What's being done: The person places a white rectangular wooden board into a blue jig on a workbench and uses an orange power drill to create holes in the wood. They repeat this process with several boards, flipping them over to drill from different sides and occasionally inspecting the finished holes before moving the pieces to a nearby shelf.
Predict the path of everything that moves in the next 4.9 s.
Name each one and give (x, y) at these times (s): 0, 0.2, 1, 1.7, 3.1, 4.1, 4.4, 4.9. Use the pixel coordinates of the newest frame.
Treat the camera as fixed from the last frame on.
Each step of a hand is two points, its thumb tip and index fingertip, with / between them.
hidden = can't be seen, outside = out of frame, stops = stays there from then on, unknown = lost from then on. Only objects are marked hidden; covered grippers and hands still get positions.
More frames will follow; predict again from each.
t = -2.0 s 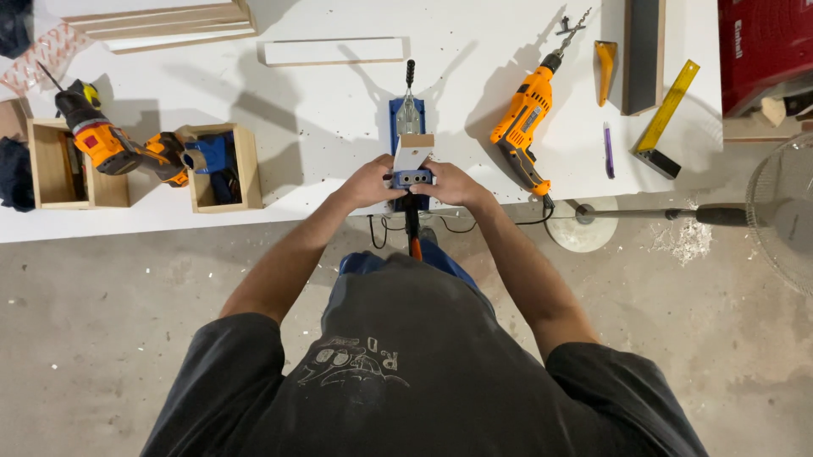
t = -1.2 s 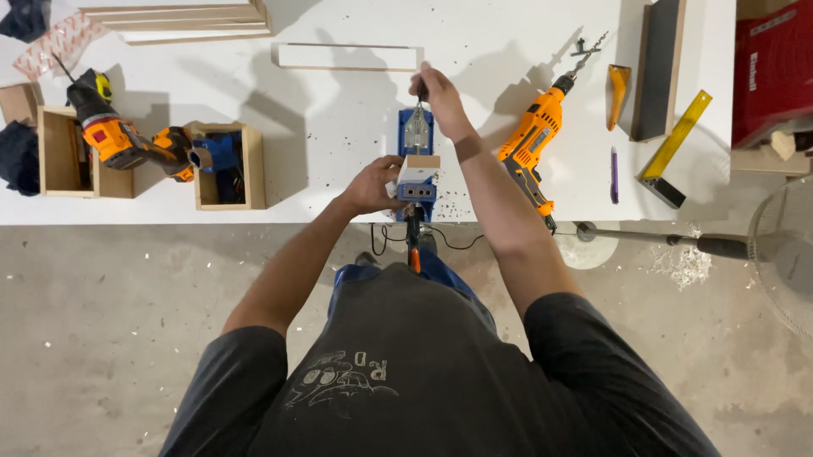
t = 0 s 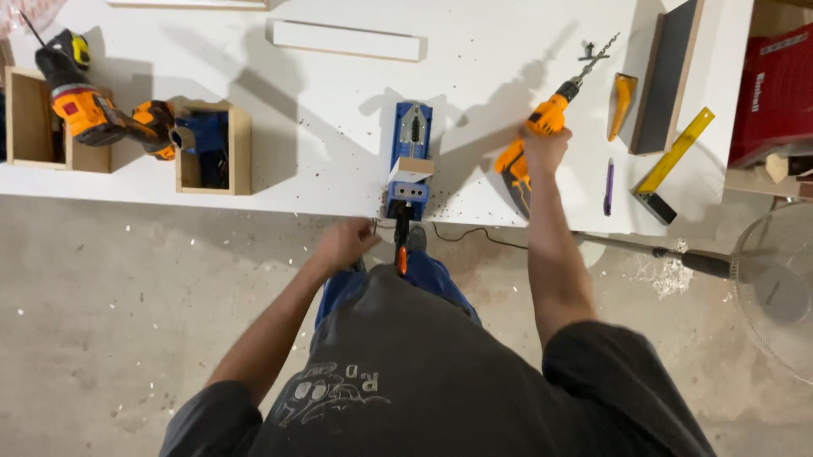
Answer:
orange corded power drill: (540, 127) (532, 195) (449, 376) (443, 318) (433, 262) (429, 241) (443, 264) (524, 316)
left hand: (379, 242)/(373, 228) (431, 254)/(431, 239) (430, 340)/(451, 333) (416, 269)/(448, 284) (406, 203)/(402, 167) (408, 201)/(405, 166) (408, 202)/(406, 171) (472, 286)/(502, 295)
right hand: (516, 128)/(554, 131) (494, 190)/(530, 183) (455, 445)/(472, 438) (473, 390)/(483, 382) (463, 323)/(487, 339) (459, 303)/(482, 310) (483, 335)/(496, 327) (523, 395)/(541, 397)

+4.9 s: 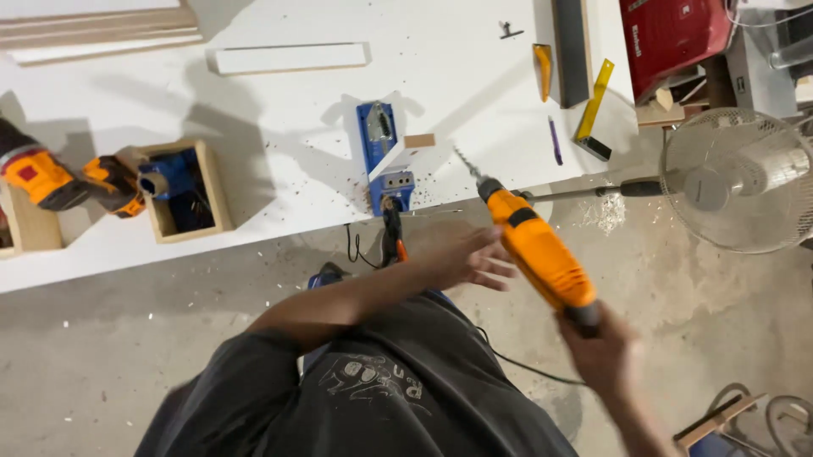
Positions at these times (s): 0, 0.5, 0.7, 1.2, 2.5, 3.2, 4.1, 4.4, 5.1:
white wooden board: (401, 155) (401, 155) (401, 155) (401, 155) (398, 157) (307, 140) (307, 219) (338, 215) (321, 188)
orange corded power drill: (539, 251) (522, 170) (503, 117) (487, 84) (484, 96) stops
black-handled jig clamp lever: (384, 123) (384, 123) (384, 123) (384, 123) (384, 123) (384, 123) (384, 123) (386, 73) (378, 83)
left hand: (500, 229)/(517, 238) (536, 190)/(503, 155) (475, 195)/(450, 183) (386, 191)/(371, 189) (394, 169)/(391, 156) (335, 168)/(324, 174) (315, 239)/(317, 229) (335, 243)/(332, 240) (327, 218)/(328, 216)
right hand: (561, 319)/(575, 315) (510, 196)/(528, 176) (490, 133)/(517, 120) (480, 95)/(505, 85) (390, 138)/(396, 96) (409, 96)/(413, 86) (404, 126)/(407, 114) (380, 73)/(392, 88) (422, 166)/(425, 167)

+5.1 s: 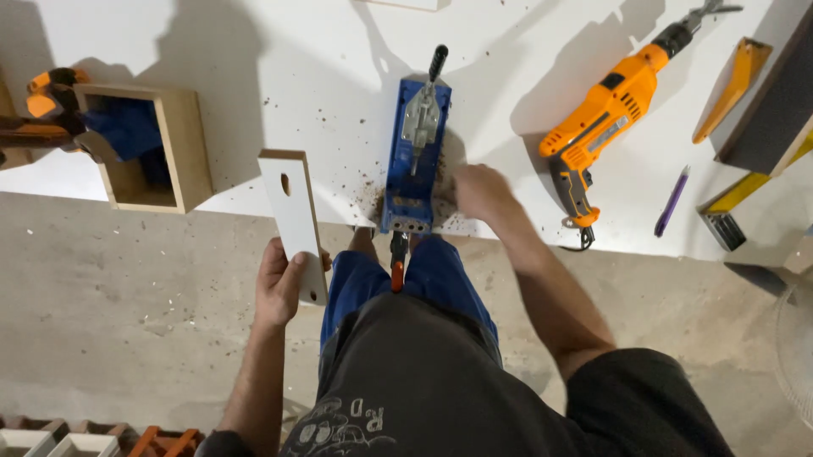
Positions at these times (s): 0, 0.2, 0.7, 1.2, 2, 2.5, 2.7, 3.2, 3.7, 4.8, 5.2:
white wooden board: (296, 226) (290, 225) (276, 228) (294, 215) (430, 200) (421, 206) (400, 210) (406, 211) (403, 215) (392, 217) (393, 212)
left hand: (301, 253)/(305, 247) (296, 252)/(299, 244) (283, 257)/(287, 248) (289, 248)/(289, 236) (369, 215)/(379, 186) (382, 216)/(397, 192) (392, 199)/(397, 192) (380, 207)/(388, 197) (381, 214)/(385, 200) (406, 208)/(387, 190) (405, 206)/(384, 190)
right hand: (456, 202)/(462, 200) (416, 193)/(404, 181) (372, 168)/(376, 173) (441, 189)/(453, 210) (469, 217)/(476, 194) (486, 188)/(482, 178) (493, 186)/(490, 185) (492, 198)/(488, 196) (490, 203)/(486, 195) (519, 189)/(509, 184) (450, 197)/(461, 184)

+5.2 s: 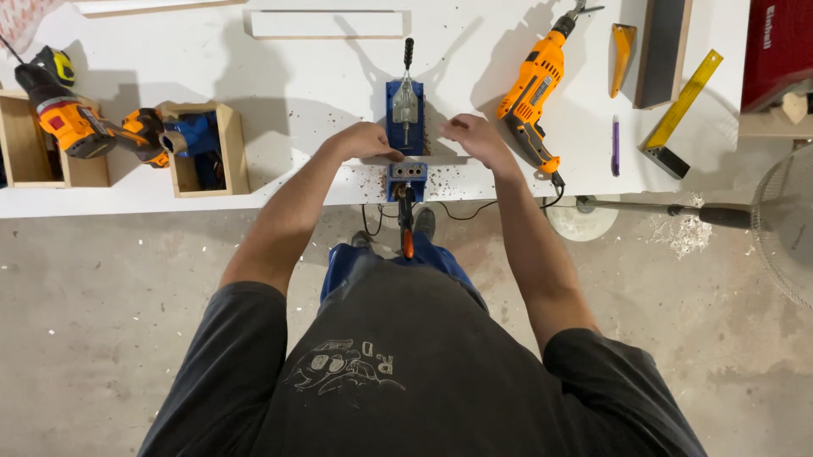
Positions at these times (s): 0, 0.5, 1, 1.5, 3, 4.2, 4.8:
orange corded power drill: (533, 83) (533, 83) (533, 83) (538, 73) (481, 309) (467, 283) (465, 247)
black-handled jig clamp lever: (408, 55) (410, 50) (405, 105) stops
left hand: (405, 159)/(386, 158) (405, 160)/(385, 160) (413, 164)/(392, 159) (402, 138)/(385, 135) (439, 275)/(472, 272) (423, 243)/(470, 251) (402, 164)/(393, 166)
right hand: (437, 128)/(445, 128) (399, 56)/(413, 26) (382, 111)/(389, 112) (514, 66)/(577, 61) (496, 384)/(514, 400) (504, 372)/(510, 338) (482, 311)/(509, 330)

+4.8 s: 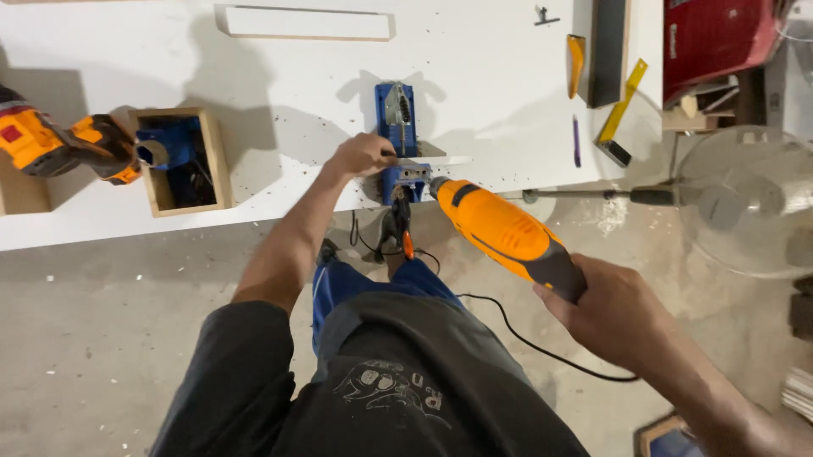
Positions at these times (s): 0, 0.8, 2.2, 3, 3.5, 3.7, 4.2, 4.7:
orange corded power drill: (506, 235) (493, 229) (580, 252) (527, 95) (514, 69) (513, 70) (511, 73) (501, 90)
black-handled jig clamp lever: (405, 109) (405, 109) (405, 109) (410, 108) (397, 112) (395, 108) (396, 101) (405, 87)
left hand: (403, 163)/(391, 166) (401, 161)/(381, 167) (490, 203)/(489, 204) (455, 112)/(445, 96) (409, 126)/(409, 100) (408, 120)/(410, 101) (410, 105)/(407, 95) (413, 99)/(411, 87)
right hand: (544, 290)/(570, 303) (536, 287)/(539, 287) (591, 334)/(616, 349) (514, 104)/(543, 100) (503, 77)/(530, 76) (505, 77)/(531, 76) (498, 81)/(541, 68) (435, 170)/(426, 155)

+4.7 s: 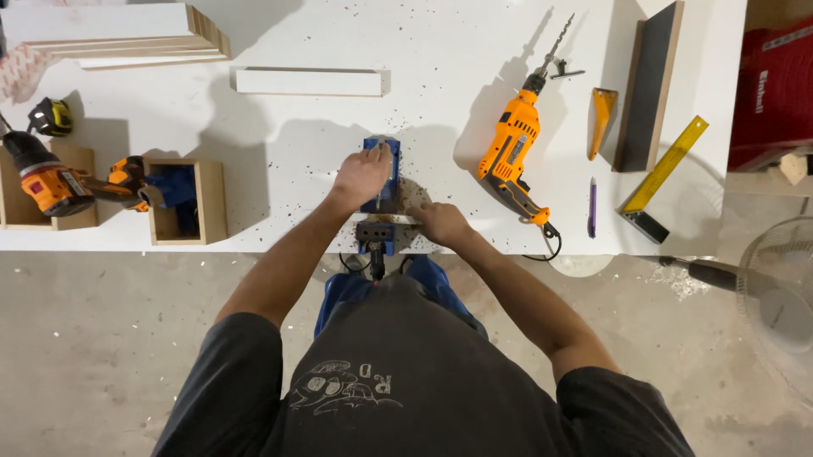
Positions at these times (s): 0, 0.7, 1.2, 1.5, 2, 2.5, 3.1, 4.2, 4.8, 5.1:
white wooden board: (376, 218) (375, 259) (418, 394) (407, 439) outside (523, 454) outside outside outside outside
left hand: (386, 163)/(385, 151) (346, 272)/(329, 253) (404, 393)/(391, 377) (407, 436)/(380, 430) outside (562, 442)/(560, 443) outside outside outside outside
right hand: (416, 227)/(409, 211) (408, 277)/(423, 263) (400, 420)/(435, 379) outside/(444, 422) outside outside outside outside outside outside

